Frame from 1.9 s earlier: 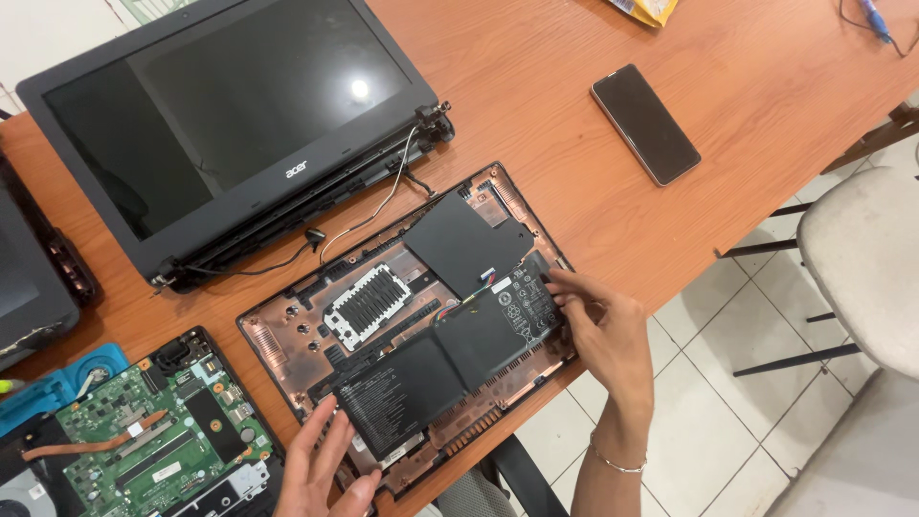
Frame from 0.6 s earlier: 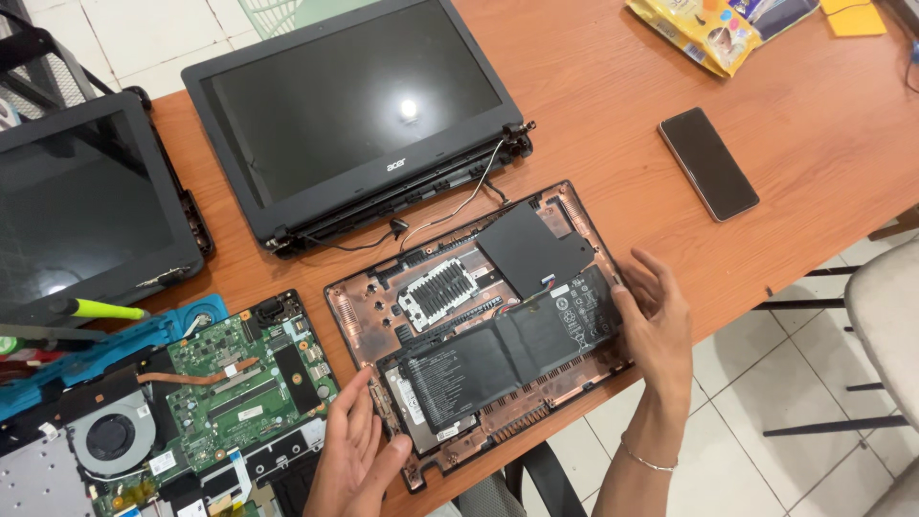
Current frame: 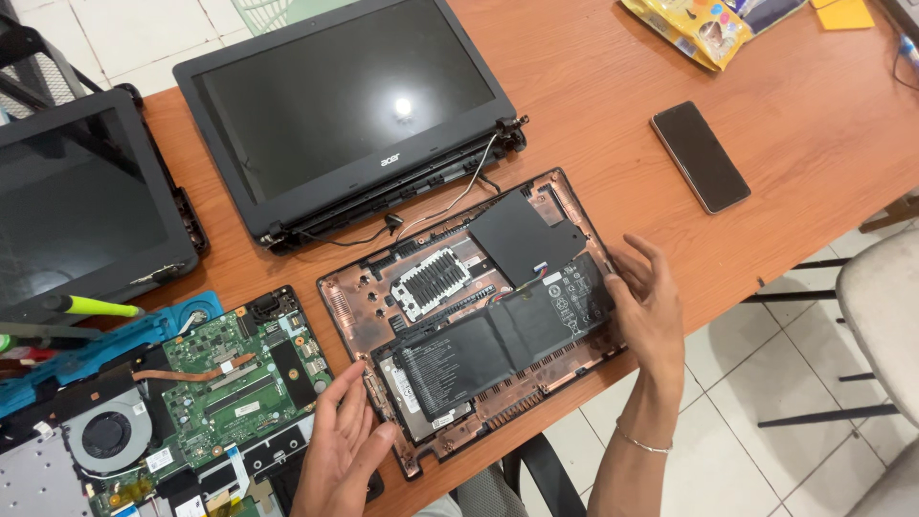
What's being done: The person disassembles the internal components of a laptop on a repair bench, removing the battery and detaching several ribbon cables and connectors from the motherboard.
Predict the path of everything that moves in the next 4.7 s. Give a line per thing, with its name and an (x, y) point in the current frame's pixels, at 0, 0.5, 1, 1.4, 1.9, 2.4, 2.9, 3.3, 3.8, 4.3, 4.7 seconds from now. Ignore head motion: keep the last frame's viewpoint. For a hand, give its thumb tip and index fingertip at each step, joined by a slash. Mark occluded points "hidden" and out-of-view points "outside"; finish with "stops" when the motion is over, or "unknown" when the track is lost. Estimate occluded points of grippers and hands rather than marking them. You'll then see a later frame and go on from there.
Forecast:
laptop chassis with green motherboard: (146, 442) (146, 442) (146, 442) (146, 442) (146, 442) (155, 485) (139, 493) (116, 502) stops
left hand: (388, 425)/(358, 363) (375, 426)/(351, 369) (362, 435)/(332, 377) (170, 506)/(203, 511) outside outside outside outside outside outside outside
right hand: (612, 278)/(629, 238) (617, 281)/(632, 238) (602, 296)/(617, 259) (468, 363)/(472, 370) (301, 431)/(295, 387) (300, 411)/(305, 354) (299, 411)/(316, 345) (217, 428)/(224, 371) outside outside outside

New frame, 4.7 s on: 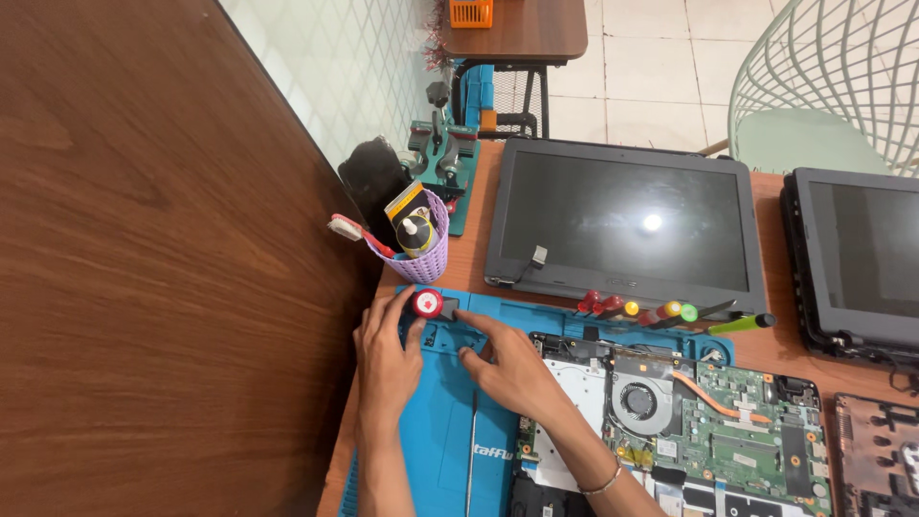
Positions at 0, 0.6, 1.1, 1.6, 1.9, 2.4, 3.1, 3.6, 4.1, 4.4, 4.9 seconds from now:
laptop chassis with green motherboard: (669, 448) (669, 448) (669, 448) (669, 448) (669, 448) (672, 472) (671, 468) (661, 462) (664, 462) stops
left hand: (422, 321)/(413, 286) (417, 313)/(408, 283) (395, 311)/(399, 291) (402, 317)/(403, 333) (488, 401)/(484, 397) (541, 429)/(525, 394) (527, 430)/(519, 398) (523, 426)/(518, 397) (529, 428)/(522, 399) (538, 426)/(529, 394) (639, 446)/(646, 429)
right hand: (464, 353)/(459, 311) (460, 356)/(457, 305) (469, 359)/(466, 309) (523, 369)/(520, 345) (609, 409)/(612, 402) (821, 481)/(840, 437) (820, 496)/(839, 444) (810, 492)/(823, 441) (810, 492)/(829, 436) (808, 487)/(828, 436) (696, 472)/(696, 437)

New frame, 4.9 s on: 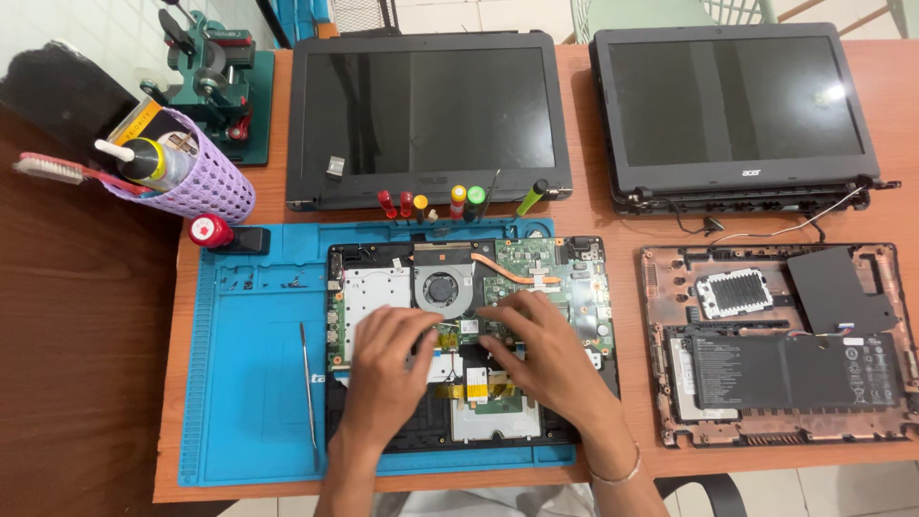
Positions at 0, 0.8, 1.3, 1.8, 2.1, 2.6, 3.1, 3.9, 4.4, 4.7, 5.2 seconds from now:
thin metal spudger: (309, 393) (309, 393) (309, 393) (309, 393) (309, 393) (309, 393) (309, 393) (309, 393) (309, 393) (309, 393) (306, 358)
left hand: (433, 336)/(436, 318) (423, 327)/(431, 312) (445, 319)/(450, 308) (439, 334)/(440, 320) (435, 342)/(434, 328) (438, 341)/(436, 327) (455, 356)/(453, 337) (361, 338)/(354, 345) (313, 325)/(301, 317) (310, 362)/(293, 359) (309, 356)/(295, 360)
right hand: (483, 346)/(481, 315) (486, 337)/(482, 315) (485, 338)/(479, 314) (513, 343)/(508, 316) (519, 350)/(516, 320) (514, 350)/(511, 320) (494, 362)/(490, 332) (505, 311)/(510, 302) (515, 260)/(526, 228) (479, 286)/(483, 250) (435, 300)/(438, 269)

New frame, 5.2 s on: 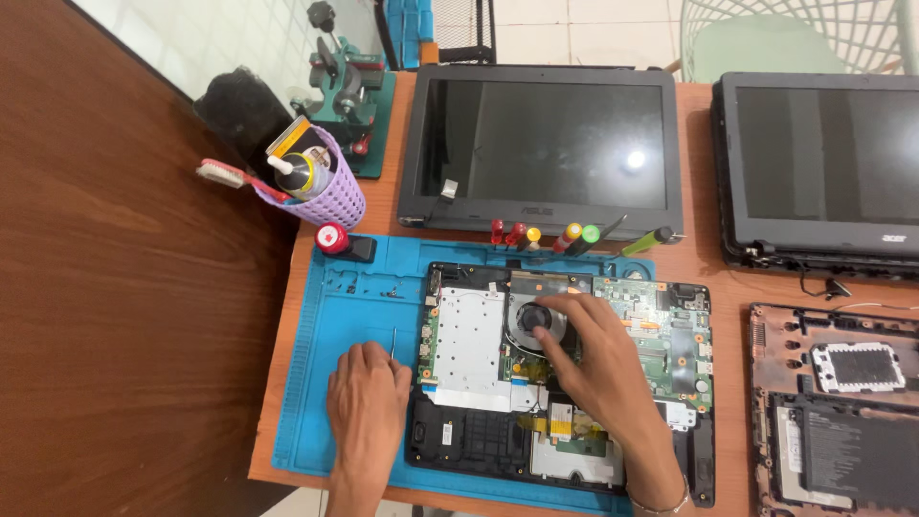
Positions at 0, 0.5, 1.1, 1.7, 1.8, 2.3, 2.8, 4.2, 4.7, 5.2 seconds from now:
thin metal spudger: (392, 366) (372, 373) (383, 369) (481, 250) (480, 243) (474, 240) (475, 238) (491, 244) (536, 250) (536, 250)
left hand: (397, 365)/(384, 368) (379, 393)/(367, 394) (379, 377)/(375, 377) (420, 251)/(420, 248) (420, 240)/(422, 241) (422, 240)/(421, 243) (422, 242)/(414, 227) (429, 268)/(422, 239) (518, 278)/(508, 283) (647, 251)/(685, 210)
right hand: (537, 332)/(543, 302) (507, 338)/(509, 308) (452, 356)/(440, 313) (549, 263)/(550, 252) (550, 262)/(545, 243) (545, 270)/(545, 251) (544, 269)/(545, 252) (554, 275)/(557, 247) (613, 286)/(619, 275) (633, 296)/(644, 262)

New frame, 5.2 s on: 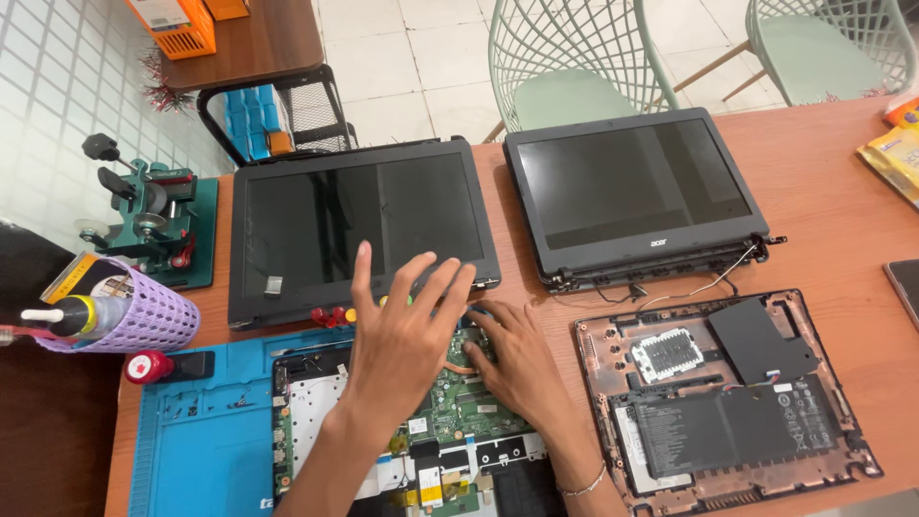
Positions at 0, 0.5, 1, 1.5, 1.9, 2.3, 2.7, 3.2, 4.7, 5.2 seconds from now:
lime-green screwdriver with black cap: (456, 292) (461, 292) (461, 290) (451, 304) (380, 376) (392, 393) (403, 392) (416, 398) hidden hidden
left hand: (446, 311)/(462, 271) (471, 292)/(457, 281) (472, 289)/(452, 280) (454, 308)/(446, 292) (381, 370)/(357, 359) (395, 399)/(385, 382) (412, 399)/(400, 383) (431, 419)/(419, 397) (405, 427)/(416, 404) (411, 424)/(421, 401)
right hand: (468, 345)/(472, 310) (469, 344)/(470, 313) (469, 343)/(469, 313) (470, 345)/(470, 315) (464, 375)/(460, 331) (427, 424)/(418, 378) (423, 429)/(415, 379) (428, 426)/(419, 381) stops

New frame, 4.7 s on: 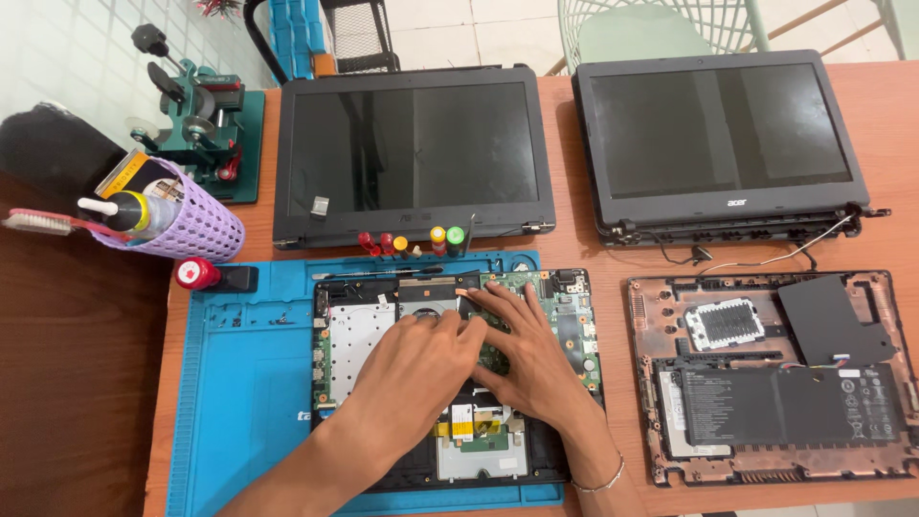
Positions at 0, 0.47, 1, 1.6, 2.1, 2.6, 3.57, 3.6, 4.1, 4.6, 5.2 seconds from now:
left hand: (444, 369)/(458, 347) (451, 367)/(463, 344) (441, 375)/(463, 335) (440, 376)/(460, 346) (444, 366)/(467, 330) (446, 368)/(464, 336) (439, 361)/(448, 340) (436, 360)/(444, 340) (431, 377)/(450, 339) (430, 358)/(438, 340) (373, 377)/(360, 367)
right hand: (468, 372)/(462, 322) (470, 371)/(463, 325) (471, 373)/(463, 324) (469, 374)/(463, 327) (464, 372)/(461, 323) (465, 373)/(460, 316) (465, 374)/(459, 325) (465, 374)/(460, 328) (460, 374)/(455, 327) (461, 372)/(456, 327) (448, 381)/(443, 327)

